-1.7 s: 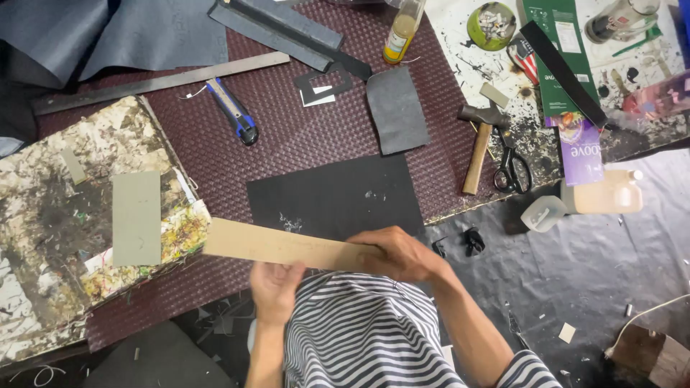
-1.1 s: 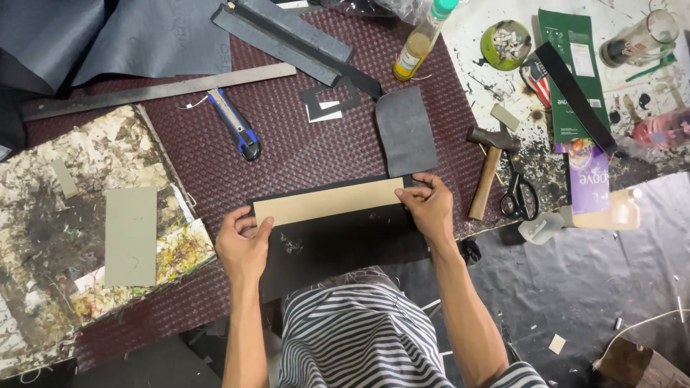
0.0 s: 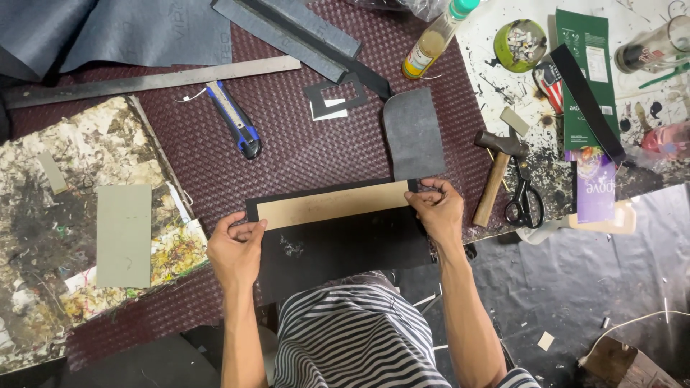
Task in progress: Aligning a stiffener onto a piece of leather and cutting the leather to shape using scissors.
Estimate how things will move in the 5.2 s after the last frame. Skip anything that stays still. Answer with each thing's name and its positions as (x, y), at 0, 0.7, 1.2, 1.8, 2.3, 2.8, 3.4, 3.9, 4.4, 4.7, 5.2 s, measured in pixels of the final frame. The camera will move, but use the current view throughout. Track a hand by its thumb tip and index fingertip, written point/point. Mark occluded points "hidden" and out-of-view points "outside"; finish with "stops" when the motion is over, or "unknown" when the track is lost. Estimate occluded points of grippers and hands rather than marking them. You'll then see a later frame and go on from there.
left hand: (265, 224)/(246, 215) (264, 219)/(245, 213) (265, 219)/(245, 213) (266, 220)/(244, 215) (262, 217)/(241, 212) (264, 219)/(242, 212) (263, 220)/(242, 214) (284, 220)/(291, 209) (339, 241)/(310, 207) (348, 246)/(317, 203) (351, 254)/(334, 206)
right hand: (407, 195)/(422, 184) (404, 192)/(421, 184) (405, 192)/(421, 184) (405, 191)/(424, 183) (404, 192)/(423, 183) (405, 193)/(425, 183) (406, 194)/(426, 183) (403, 196)/(401, 191) (378, 203)/(386, 192) (383, 210)/(377, 196) (401, 210)/(402, 196)

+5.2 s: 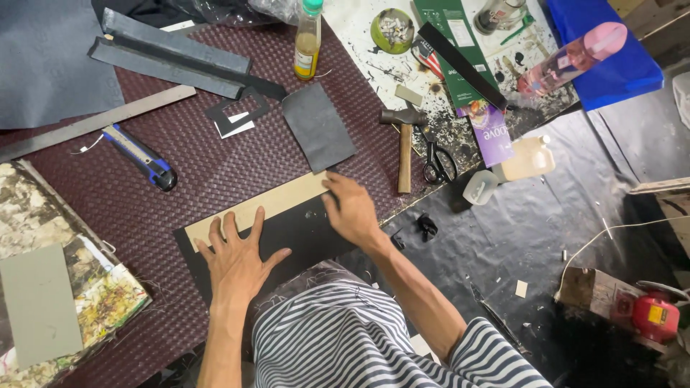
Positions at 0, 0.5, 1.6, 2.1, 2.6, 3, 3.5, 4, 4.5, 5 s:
tan cardboard stiffener strip: (259, 208) (257, 207) (253, 207) (274, 197) (268, 200) (271, 199) (257, 207) (265, 205) (266, 203) (279, 200)
thin gold marking pen: (413, 147) (415, 146) (297, 180) (157, 254) (159, 252) (156, 249) (248, 182) (197, 252) (183, 247) (216, 235)
left hand: (288, 250)/(260, 211) (288, 249)/(258, 210) (287, 251)/(254, 212) (285, 252)/(256, 223) (279, 249)/(253, 219) (282, 248)/(256, 215) (252, 235)/(255, 219) (232, 214)/(255, 220) (225, 212)/(259, 212) (243, 211)/(273, 207)
right hand: (325, 197)/(323, 184) (418, 153)/(415, 146) (309, 162)/(311, 155) (161, 240)/(166, 239) (161, 239)/(170, 236) (160, 238)/(167, 235) (271, 165)/(270, 167) (217, 250)/(208, 250) (198, 249)/(193, 246) (223, 239)/(221, 238)

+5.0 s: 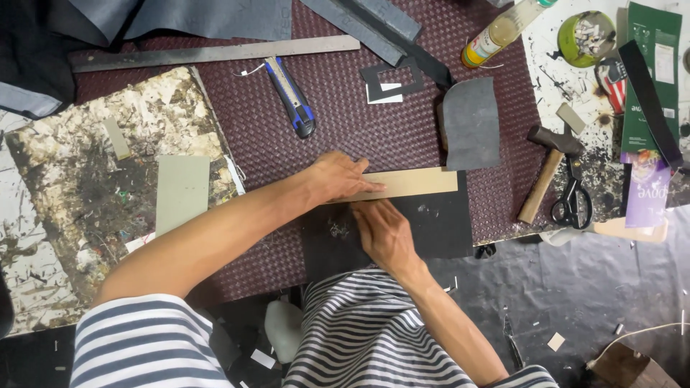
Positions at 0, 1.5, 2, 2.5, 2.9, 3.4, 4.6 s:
tan cardboard stiffener strip: (392, 182) (428, 181) stops
thin gold marking pen: (353, 207) (423, 196) (415, 200) (430, 198) (390, 205) (461, 195) (480, 174)
left hand: (356, 181)/(383, 187) (405, 181)/(405, 184) (411, 180)/(429, 190) (418, 179)/(441, 188) (415, 179)/(438, 188) (419, 179)/(445, 186) (414, 177)/(408, 189)
right hand: (352, 211)/(350, 209) (434, 199)/(430, 204) (422, 202)/(419, 201) (433, 202)/(431, 199) (387, 217)/(382, 216) (472, 197)/(468, 199) (487, 177)/(482, 187)

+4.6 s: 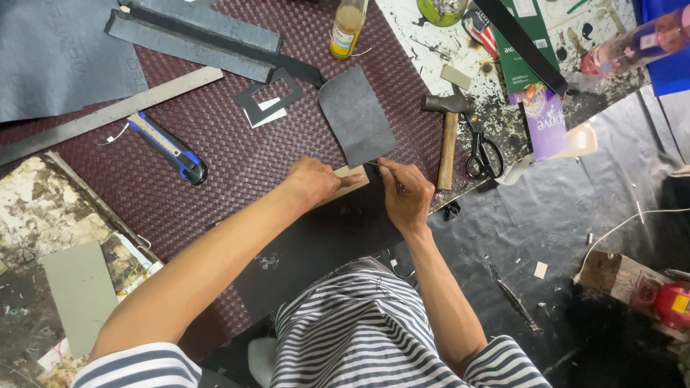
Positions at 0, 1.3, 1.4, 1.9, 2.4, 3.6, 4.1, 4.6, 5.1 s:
tan cardboard stiffener strip: (349, 180) (265, 216) (303, 201) (295, 205) (293, 203) (309, 238) stops
thin gold marking pen: (375, 164) (395, 179) (386, 180) (380, 180) (375, 174) (404, 198) stops
left hand: (332, 179)/(333, 192) (310, 203)/(343, 170) (294, 222)/(292, 179) (225, 249)/(205, 240) (230, 239)/(205, 231) (240, 279)/(210, 266) (238, 278)/(203, 272) (241, 277)/(210, 275) (242, 277)/(213, 277)
right hand: (382, 165)/(382, 175) (399, 178)/(395, 173) (373, 185)/(384, 174) (362, 186)/(378, 171) (354, 184)/(369, 168) (377, 208)/(384, 194) stops

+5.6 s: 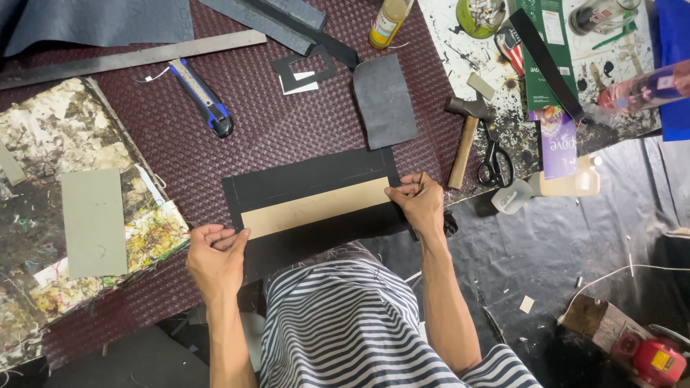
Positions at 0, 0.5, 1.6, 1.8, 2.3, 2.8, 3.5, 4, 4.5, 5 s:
tan cardboard stiffener strip: (316, 207) (318, 207) (317, 207) (322, 205) (316, 206) (317, 205) (323, 211) (329, 226) stops
thin gold marking pen: (420, 183) (420, 182) (420, 182) (420, 182) (419, 182) (418, 181) (416, 192) (422, 204) stops
left hand: (248, 233)/(220, 229) (247, 232)/(222, 231) (247, 230)/(230, 223) (269, 229)/(256, 214) (326, 248)/(310, 213) (332, 249)/(312, 212) (238, 237)/(226, 222) (258, 248)/(249, 234) (262, 254)/(263, 243) (332, 265)/(322, 236)
right hand: (387, 192)/(400, 182) (387, 193)/(402, 184) (386, 191)/(400, 183) (388, 191)/(401, 182) (386, 191)/(400, 182) (387, 191)/(400, 182) (397, 193)/(398, 187) (399, 206)/(402, 202) (397, 214)/(399, 209) (396, 214)/(402, 206)

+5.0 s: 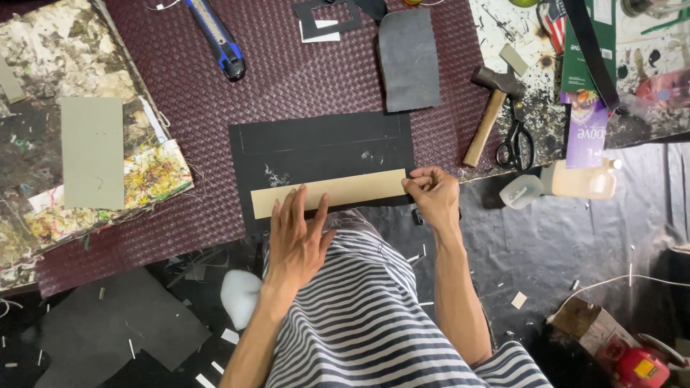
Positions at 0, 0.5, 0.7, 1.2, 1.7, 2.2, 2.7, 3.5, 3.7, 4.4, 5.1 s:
thin gold marking pen: (429, 180) (430, 182) (430, 182) (431, 183) (431, 183) (432, 184) (433, 186) (419, 123) (418, 117) (441, 172) (415, 204)
left hand: (334, 229)/(326, 197) (333, 232)/(327, 197) (335, 232)/(326, 199) (342, 232)/(333, 198) (281, 208)/(269, 185) (284, 214)/(275, 195) (282, 214)/(273, 193) (247, 142)/(239, 137) (243, 135)/(238, 132) (309, 215)/(307, 185) (347, 224)/(331, 189)
right hand: (405, 186)/(412, 178) (406, 186)/(413, 180) (406, 186)/(413, 180) (405, 186)/(413, 179) (405, 185)/(409, 179) (407, 187)/(410, 179) (408, 188)/(412, 182) (406, 123)/(408, 127) (407, 116)/(411, 122) (421, 172)/(426, 168) (410, 203)/(401, 170)

